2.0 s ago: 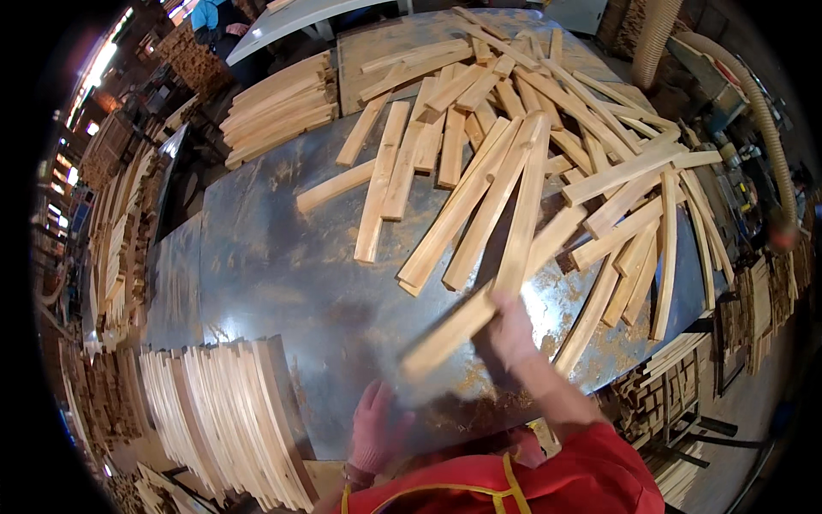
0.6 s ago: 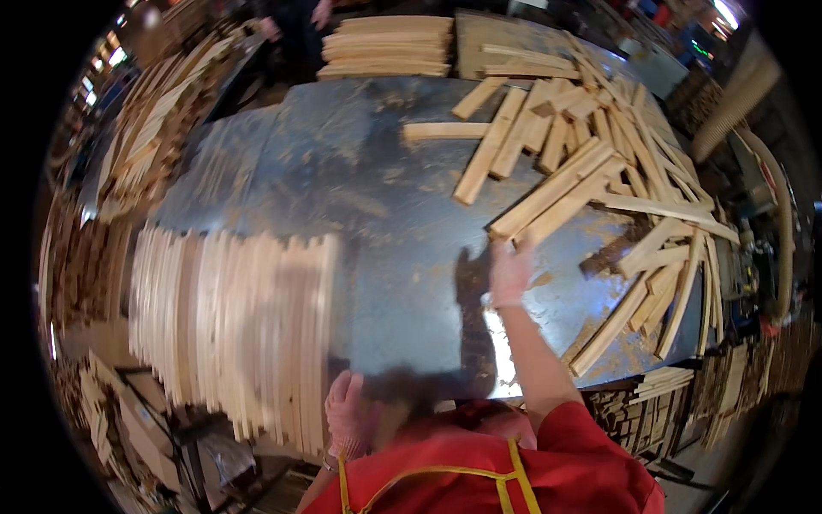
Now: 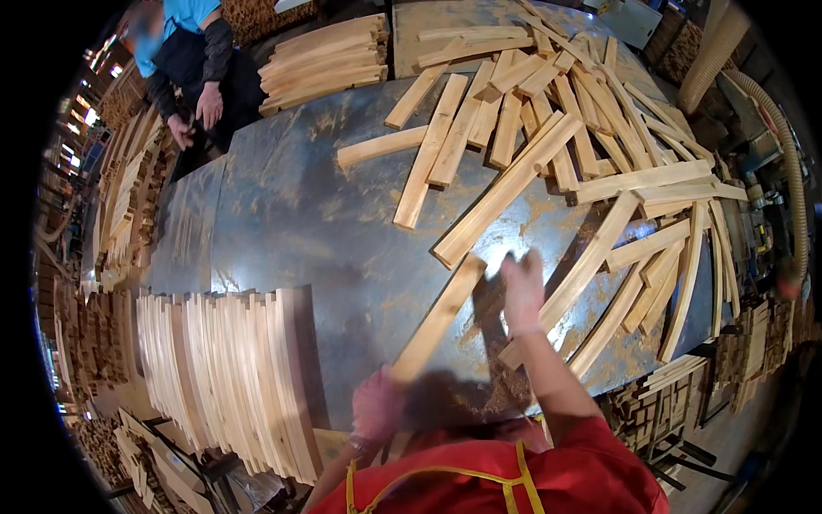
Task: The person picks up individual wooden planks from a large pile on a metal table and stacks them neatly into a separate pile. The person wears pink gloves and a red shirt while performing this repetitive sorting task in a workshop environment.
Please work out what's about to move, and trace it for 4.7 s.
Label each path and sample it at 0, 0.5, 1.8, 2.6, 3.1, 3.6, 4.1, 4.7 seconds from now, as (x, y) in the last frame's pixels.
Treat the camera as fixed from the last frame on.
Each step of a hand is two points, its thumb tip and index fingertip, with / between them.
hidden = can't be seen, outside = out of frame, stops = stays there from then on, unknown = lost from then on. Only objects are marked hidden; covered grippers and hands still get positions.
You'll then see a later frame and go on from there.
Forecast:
wooden plank with a knot: (437, 319) (362, 341) (467, 289) (396, 315) (337, 380) hidden hidden hidden
long wide wooden plank: (505, 190) (455, 282) (651, 184) (651, 184) hidden hidden hidden hidden
pale wooden plank: (647, 244) (647, 244) (667, 254) (414, 321) (351, 383) hidden hidden hidden
narrow wooden plank: (610, 321) (610, 321) (610, 321) (607, 327) (389, 380) (355, 342) hidden hidden
bundle of wooden planks: (261, 383) (261, 383) (261, 383) (261, 383) (261, 383) (312, 394) (314, 363) (309, 397)
left hand: (406, 401)/(387, 370) (370, 425)/(365, 402) (422, 383)/(407, 345) (393, 419)/(378, 396) (318, 460)/(291, 458) (342, 458)/(347, 452) (320, 354)/(301, 352) (275, 382)/(261, 355)
right hand: (503, 262)/(523, 251) (438, 311)/(450, 294) (633, 255)/(629, 256) (587, 335)/(614, 327) (401, 414)/(404, 377) (369, 366)/(377, 345) (350, 338)/(365, 314) (348, 363)/(344, 321)

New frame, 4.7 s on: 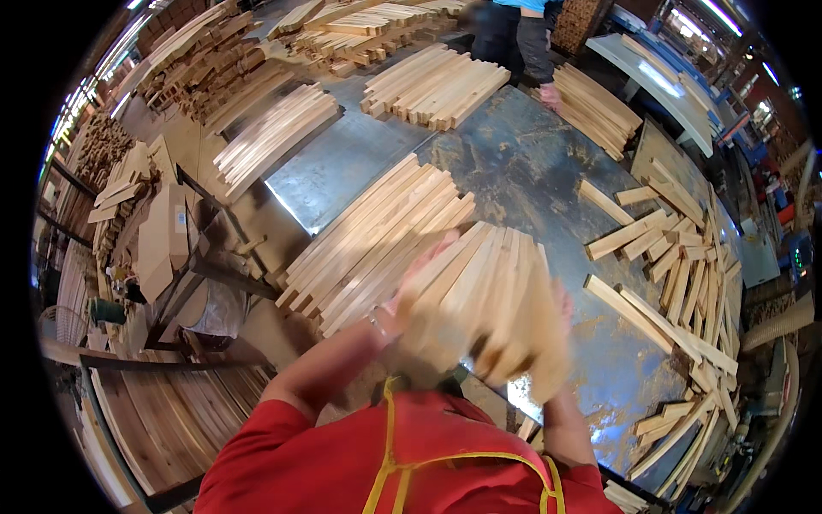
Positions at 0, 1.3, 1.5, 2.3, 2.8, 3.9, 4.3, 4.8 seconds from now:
bundle of wooden planks: (485, 302) (453, 274) (451, 279) (445, 301) (454, 267) (354, 199) (362, 187) (362, 187)
pale wooden plank: (629, 312) (624, 311) (593, 300) (477, 312) (491, 280) (347, 201) stops
row of wooden planks: (372, 238) (372, 238) (372, 238) (374, 246) (361, 237) (324, 144) stops
thin wooden plank: hidden hidden hidden (416, 282) (430, 257) (325, 179) (333, 180) (333, 180)
left hand: (452, 269)/(454, 241) (435, 343)/(450, 322) (439, 347)/(450, 321) (338, 348)/(347, 351) (372, 330)/(372, 296) (271, 237)/(266, 231) (263, 293)/(265, 296) (265, 254)/(273, 260)
right hand: (530, 303)/(552, 276) (607, 309)/(608, 288) (587, 281)/(588, 261) (480, 313)/(486, 315) (461, 323)/(468, 321) (354, 206)/(360, 207) (370, 225)/(382, 208) (369, 216)/(393, 210)

